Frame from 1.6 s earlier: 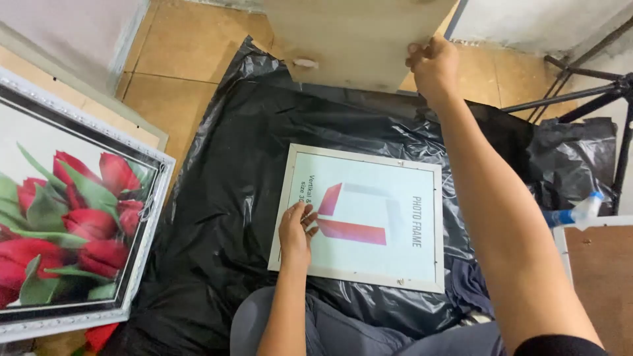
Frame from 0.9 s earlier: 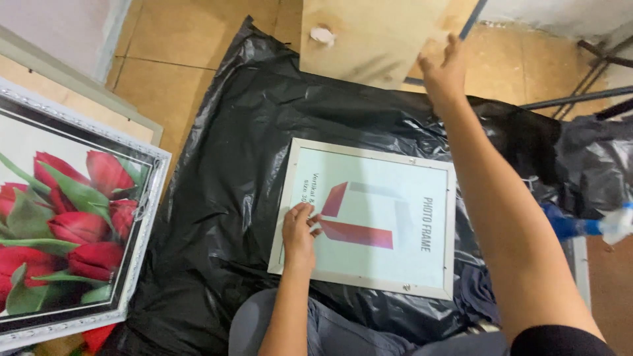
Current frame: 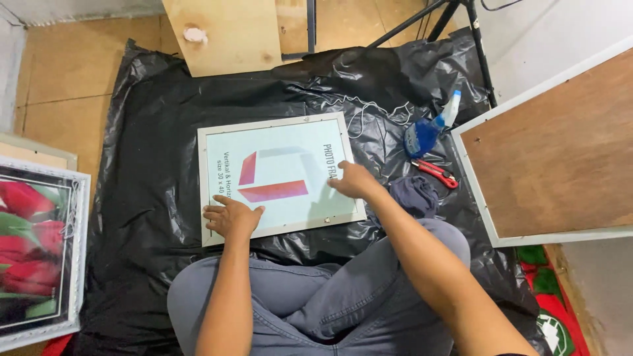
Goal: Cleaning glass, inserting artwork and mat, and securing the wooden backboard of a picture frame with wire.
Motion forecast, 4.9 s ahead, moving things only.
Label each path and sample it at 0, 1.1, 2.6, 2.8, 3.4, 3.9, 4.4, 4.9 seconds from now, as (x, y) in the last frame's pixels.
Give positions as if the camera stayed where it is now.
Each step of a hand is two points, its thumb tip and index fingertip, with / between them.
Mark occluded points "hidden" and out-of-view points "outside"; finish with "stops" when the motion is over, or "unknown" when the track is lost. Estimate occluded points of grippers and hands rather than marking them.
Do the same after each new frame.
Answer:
printed photo frame paper insert: (277, 176) (236, 163) (151, 128) stops
dark blue cleaning cloth: (413, 196) (413, 196) (403, 184) (346, 164) (291, 172) (294, 182) (341, 185) (245, 214)
left hand: (258, 206)/(214, 197) (204, 194)/(183, 188) (221, 204)/(193, 204) (252, 184)/(239, 183) (276, 156)/(280, 160) (268, 159)/(283, 165) (196, 181)/(181, 188) (220, 190)/(203, 188)
right hand: (329, 179)/(340, 166) (335, 174)/(343, 164) (407, 156)/(412, 153) (363, 147)/(359, 147) (268, 183)/(293, 145) (287, 175)/(282, 173) (335, 176)/(342, 163) (235, 224)/(235, 208)

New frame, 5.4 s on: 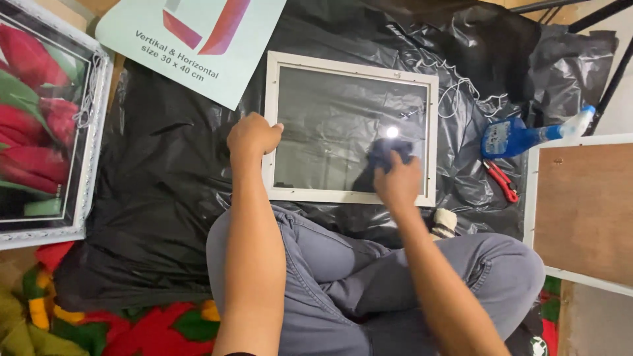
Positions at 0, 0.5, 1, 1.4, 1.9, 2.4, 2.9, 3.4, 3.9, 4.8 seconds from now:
dark blue cleaning cloth: (389, 159) (338, 145) (314, 159) (404, 134) (282, 147) (383, 131) (333, 111) (312, 108) (402, 167) (306, 97)
left hand: (276, 127)/(253, 126) (277, 121)/(252, 119) (270, 115)/(256, 127) (267, 112)/(255, 126) (263, 111)/(257, 124) (267, 114)/(256, 125) (269, 116)/(251, 121) (271, 124)/(251, 122) (331, 126)/(302, 98) (309, 102)/(300, 82)
right hand: (380, 171)/(389, 154) (345, 149)/(347, 132) (308, 172)/(310, 159) (414, 136)/(415, 128) (284, 139)/(282, 138) (378, 131)/(386, 125) (341, 105)/(340, 106) (310, 116)/(310, 110) (407, 181)/(404, 159) (370, 183)/(364, 168)

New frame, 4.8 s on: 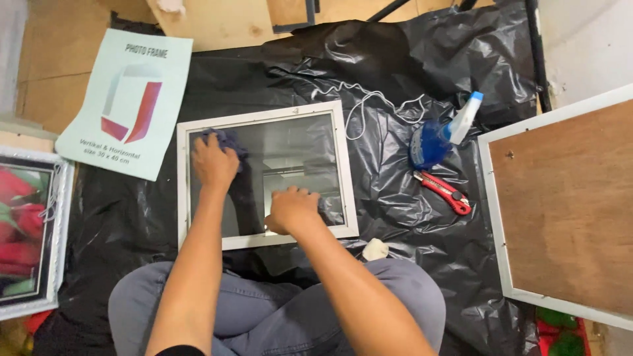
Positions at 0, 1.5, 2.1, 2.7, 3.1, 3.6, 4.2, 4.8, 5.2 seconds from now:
dark blue cleaning cloth: (224, 148) (226, 213) (317, 210) (239, 221) (327, 215) (198, 200) (332, 177) (220, 183) (324, 154)
left hand: (227, 152)/(214, 137) (226, 217)/(223, 197) (317, 216)/(313, 196) (241, 217)/(227, 210) (329, 214)/(325, 195) (197, 197)/(185, 189) (327, 174)/(314, 165) (223, 179)/(215, 171) (320, 161)/(322, 153)
right hand: (276, 216)/(280, 201) (312, 162)/(320, 154) (296, 165)/(305, 158) (294, 163)/(308, 151) (300, 159)/(308, 149) (300, 165)/(306, 155) (291, 175)/(295, 169) (296, 184)/(303, 178) (297, 167)/(306, 155)

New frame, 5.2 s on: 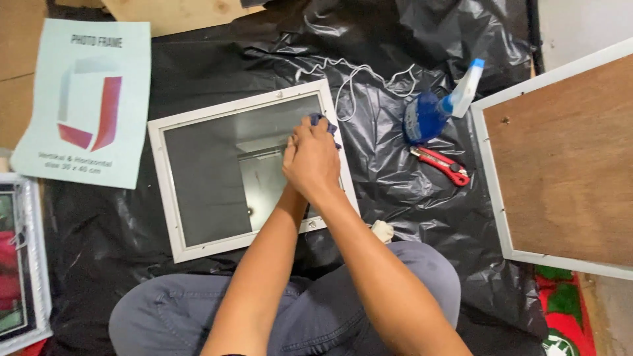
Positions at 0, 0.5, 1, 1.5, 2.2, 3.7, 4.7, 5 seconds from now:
dark blue cleaning cloth: (322, 131) (227, 141) (240, 143) (315, 114) (327, 199) (269, 166) (263, 217) (249, 174)
left hand: (319, 139)/(320, 130) (231, 141)/(219, 128) (246, 145)/(232, 136) (321, 119)/(316, 102) (328, 206)/(327, 188) (273, 168)/(264, 156) (264, 226)/(265, 205) (253, 176)/(246, 160)
right hand: (296, 149)/(303, 134) (303, 171)/(312, 162) (301, 184)/(308, 176) (300, 168)/(309, 172) (325, 140)/(323, 154) (289, 161)/(295, 157) (289, 178)/(295, 170) (287, 178)/(294, 170)

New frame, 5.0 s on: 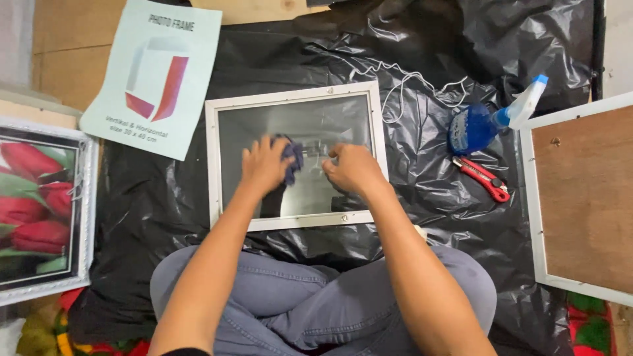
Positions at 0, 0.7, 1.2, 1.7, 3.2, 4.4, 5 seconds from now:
dark blue cleaning cloth: (286, 158) (279, 188) (272, 175) (256, 131) (248, 158) (376, 127) (278, 201)
left hand: (290, 161)/(286, 144) (280, 195)/(280, 178) (272, 175)/(267, 159) (260, 131)/(250, 118) (253, 158)/(239, 147) (339, 126)/(350, 122) (282, 205)/(274, 189)
right hand: (327, 165)/(333, 159) (325, 166)/(332, 159) (322, 172)/(328, 164) (319, 165)/(322, 156) (318, 166)/(319, 155) (342, 135)/(340, 130) (338, 155)/(341, 152)

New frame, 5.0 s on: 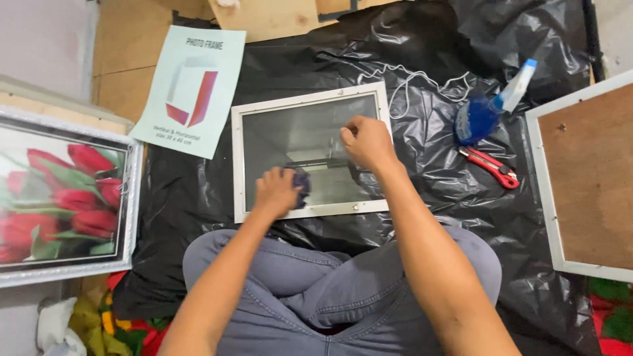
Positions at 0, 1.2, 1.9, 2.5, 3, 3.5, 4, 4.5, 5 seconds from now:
dark blue cleaning cloth: (296, 186) (362, 112) (269, 164) (295, 133) (366, 173) (269, 189) (323, 178) (366, 111) (290, 137)
left hand: (299, 190)/(292, 176) (366, 118)/(355, 108) (270, 159)/(257, 152) (298, 127)/(285, 123) (368, 173)/(362, 162) (274, 185)/(261, 179) (326, 175)/(315, 166) (371, 110)/(358, 111) (295, 135)/(282, 128)
right hand: (345, 132)/(349, 132) (348, 111)/(344, 111) (354, 114)/(351, 116) (356, 100)/(351, 102) (358, 113)/(355, 114) (359, 126)/(359, 126) (349, 121)/(349, 122) (350, 115)/(347, 116) (346, 120)/(345, 121)

